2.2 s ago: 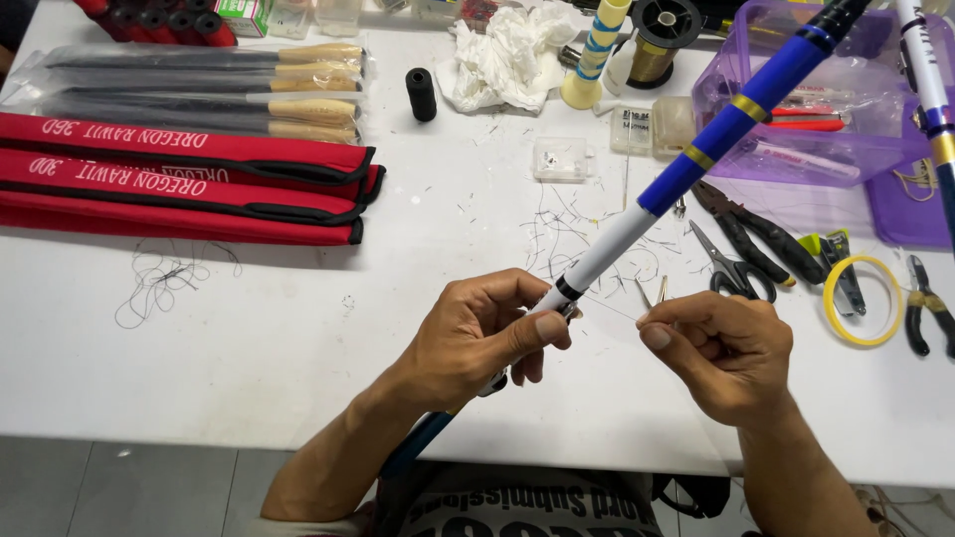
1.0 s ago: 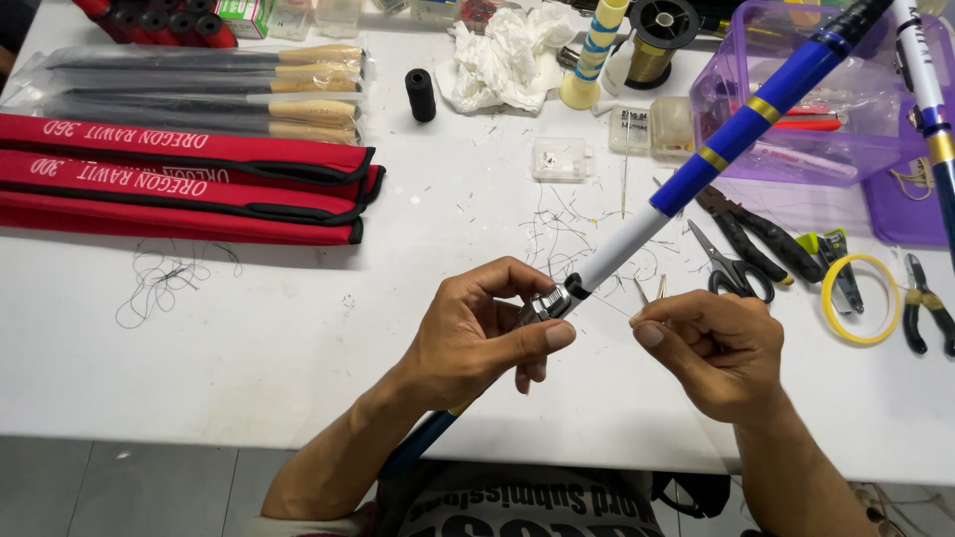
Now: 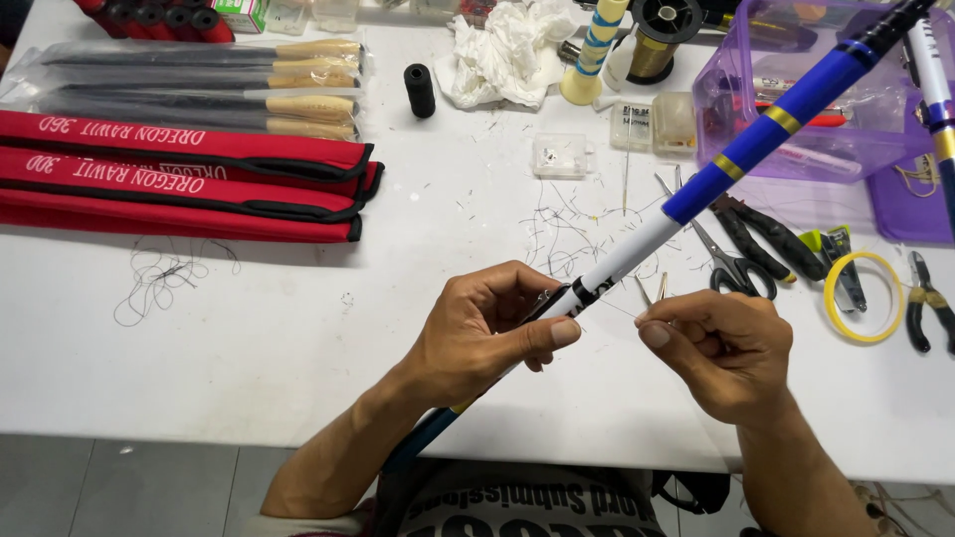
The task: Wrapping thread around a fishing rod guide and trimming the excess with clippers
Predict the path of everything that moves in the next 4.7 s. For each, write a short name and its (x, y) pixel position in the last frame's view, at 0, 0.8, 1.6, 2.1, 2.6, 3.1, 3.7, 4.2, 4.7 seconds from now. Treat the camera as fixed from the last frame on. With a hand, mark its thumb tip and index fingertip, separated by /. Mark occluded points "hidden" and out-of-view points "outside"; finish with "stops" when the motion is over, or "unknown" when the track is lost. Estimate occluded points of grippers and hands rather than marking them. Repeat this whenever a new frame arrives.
blue and white telescopic fishing rod: (588, 288) (582, 288) (580, 283) (580, 285) (589, 287) (590, 287) (587, 291) (578, 294) (560, 286)
black wrapping thread: (616, 309) (615, 307) (616, 308) (614, 308) (616, 308) (616, 307) (610, 308) (605, 311) (590, 308)
left hand: (572, 331)/(564, 309) (571, 329)/(567, 313) (562, 311)/(587, 316) (585, 355)/(558, 315) (568, 324)/(578, 321) (578, 346)/(567, 311) (572, 335)/(576, 306) (572, 328)/(572, 316) (577, 298)/(552, 322)
right hand: (645, 328)/(647, 327) (648, 328)/(648, 327) (650, 327)/(650, 325) (648, 326)/(649, 330) (647, 327)/(648, 325) (643, 326)/(644, 325) (641, 325)/(633, 324) (633, 327)/(626, 328) (611, 325)/(604, 325)

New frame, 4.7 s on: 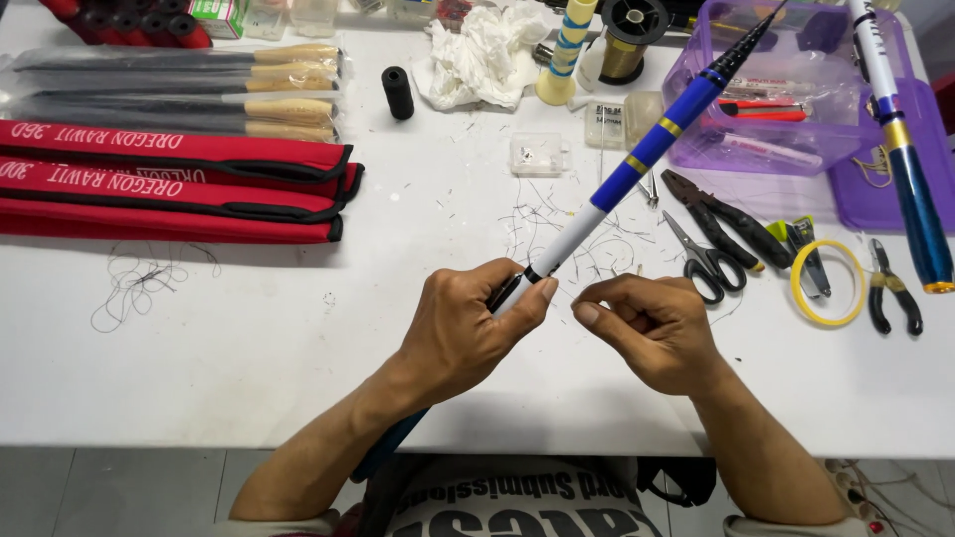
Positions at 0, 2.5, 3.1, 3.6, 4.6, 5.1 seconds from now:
blue and white telescopic fishing rod: (533, 274) (472, 287) (470, 286) (470, 280) (449, 271) (488, 240)
black wrapping thread: (563, 295) (586, 366) (588, 365) (584, 368) (586, 370) (593, 366)
left hand: (548, 284)/(526, 310) (486, 298)/(447, 329) (484, 300)/(441, 331) (482, 294)/(437, 317) (465, 281)/(427, 277) (501, 251)/(458, 251)

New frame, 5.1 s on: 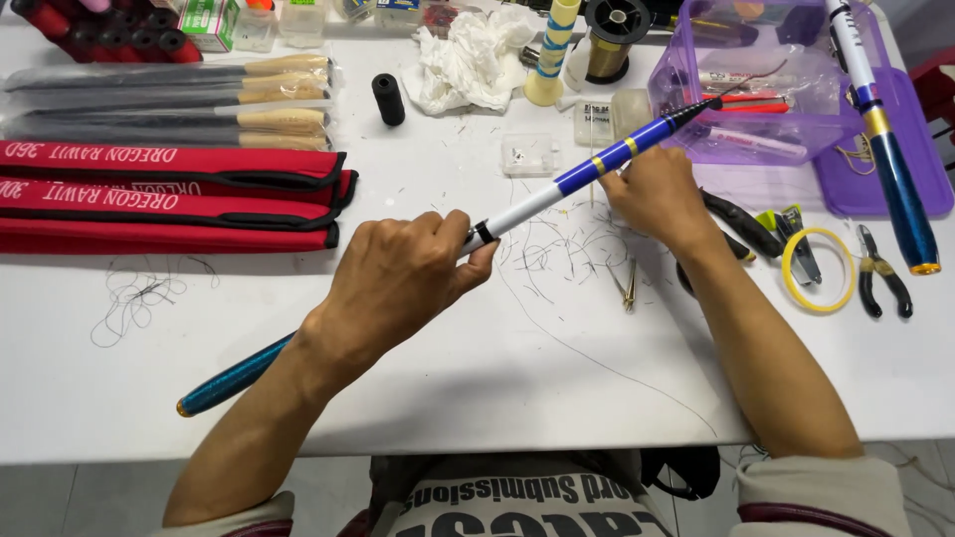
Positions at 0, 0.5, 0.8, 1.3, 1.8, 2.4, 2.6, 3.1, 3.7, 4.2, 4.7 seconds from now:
blue and white telescopic fishing rod: (477, 236) (469, 208) (457, 187) (461, 198) (462, 199) (462, 200) (463, 200) (478, 215) (489, 222) stops
black wrapping thread: (585, 355) (588, 344) (576, 335) (570, 333) stops
thin metal needle tool: (592, 194) (585, 158) (581, 138) (548, 163) (541, 161) (543, 159) (543, 157) (531, 205) (510, 204) stops
left hand: (491, 246)/(448, 248) (483, 217)/(441, 221) (468, 198)/(427, 200) (472, 204)/(431, 209) (474, 206)/(434, 210) (475, 206)/(434, 210) (474, 206)/(434, 212) (492, 227)/(443, 222) (502, 238)/(452, 228) stops
right hand: (603, 170)/(622, 180) (596, 159)/(604, 174) (586, 164)/(591, 171) (568, 187)/(568, 196) (565, 186)/(565, 193) (565, 186)/(565, 192) (567, 184)/(567, 193) (604, 264)/(608, 279) (575, 264)/(580, 273) stops

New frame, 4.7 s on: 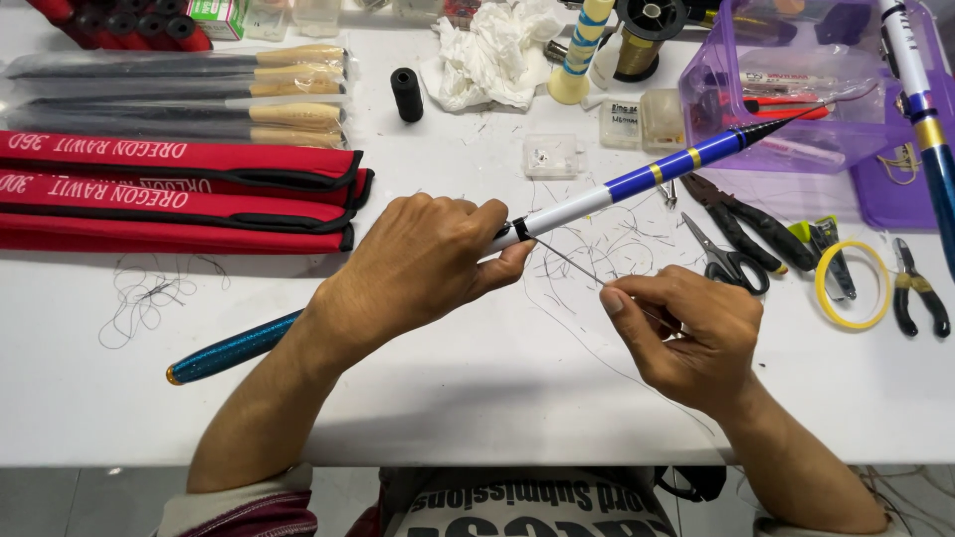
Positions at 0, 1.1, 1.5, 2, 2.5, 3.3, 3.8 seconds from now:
blue and white telescopic fishing rod: (510, 234) (483, 204) (487, 208) (518, 249) (519, 242) (529, 251) (529, 245)
thin metal needle tool: (595, 279) (590, 190) (600, 203) (615, 291) (609, 296) (612, 291) (647, 289)
left hand: (525, 251)/(471, 240) (495, 214)/(444, 213) (499, 219)/(447, 217) (532, 266)/(476, 253) (531, 260)/(481, 245) (541, 269)/(489, 257) (538, 261)/(487, 252)
right hand: (610, 288)/(614, 298) (589, 191)/(594, 198) (602, 207)/(607, 214) (640, 303)/(640, 309) (633, 310)/(636, 312) (632, 307)/(635, 310) (669, 302)/(670, 311)

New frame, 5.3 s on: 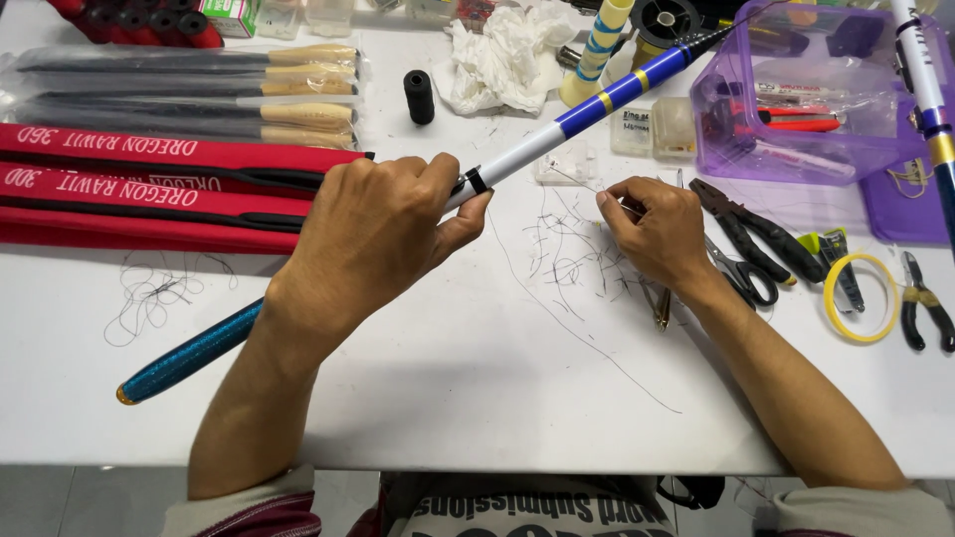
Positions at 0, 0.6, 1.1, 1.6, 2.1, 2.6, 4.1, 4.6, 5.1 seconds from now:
blue and white telescopic fishing rod: (467, 186) (497, 208) (543, 241) (561, 258) (569, 258) (576, 264) (582, 264) (577, 260) (574, 262)
black wrapping thread: (567, 330) (581, 342) (614, 359) (617, 365) (618, 369) (619, 364) (602, 362) stops
thin metal needle tool: (615, 200) (649, 221) (713, 251) (716, 252) (716, 256) (687, 293) (655, 304) (706, 261) (708, 257)
left hand: (479, 196)/(426, 200) (511, 220)/(453, 224) (561, 252)/(508, 270) (590, 270)/(533, 297) (572, 248)/(547, 306) (566, 302)/(571, 278) (585, 315)/(570, 256) (584, 312)/(561, 238) (585, 317)/(556, 242)
right hand: (604, 195)/(607, 204) (657, 225)/(660, 231) (739, 272)/(734, 280) (744, 276)/(740, 284) (747, 284)/(741, 285) (714, 310)/(712, 314) (680, 318)/(678, 322) (736, 289)/(731, 290) (739, 283)/(734, 286)

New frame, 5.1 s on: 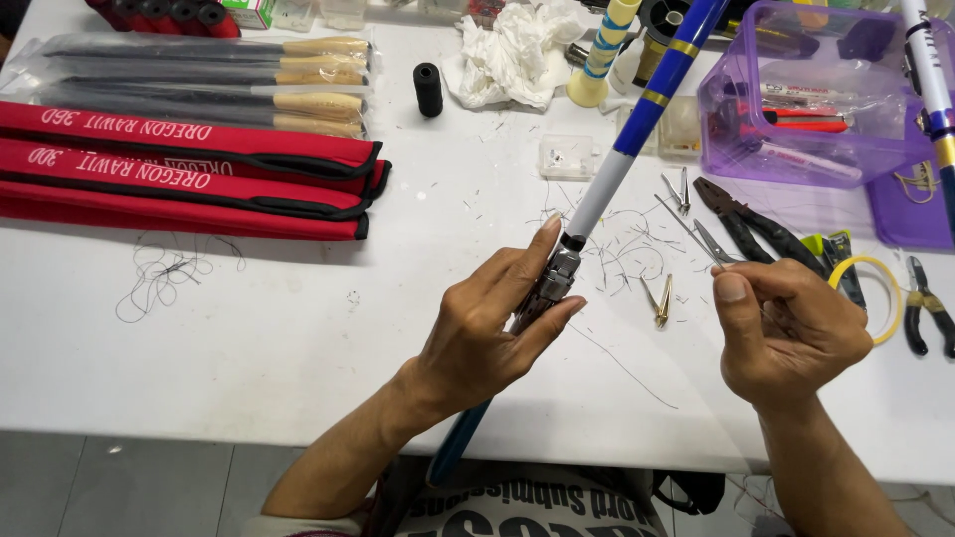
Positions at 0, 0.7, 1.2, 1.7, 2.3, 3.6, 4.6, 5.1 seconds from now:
blue and white telescopic fishing rod: (569, 246) (516, 213) (518, 215) (519, 215) (530, 225) (534, 227) (523, 210) (524, 210)
thin metal needle tool: (703, 248) (602, 182) (597, 186) (598, 185) (625, 271) (614, 265) (608, 195) (606, 193)
left hand: (579, 301)/(551, 225) (533, 268)/(460, 172) (534, 270)/(469, 178) (536, 272)/(474, 179) (547, 278)/(485, 191) (546, 281)/(484, 191) (531, 261)/(479, 182) (532, 261)/(480, 182)
right hand: (733, 274)/(728, 277) (612, 188)/(615, 194) (604, 188)/(609, 196) (605, 188)/(610, 196) (651, 282)/(654, 282) (636, 274)/(638, 279) (609, 196)/(611, 202) (607, 193)/(609, 201)

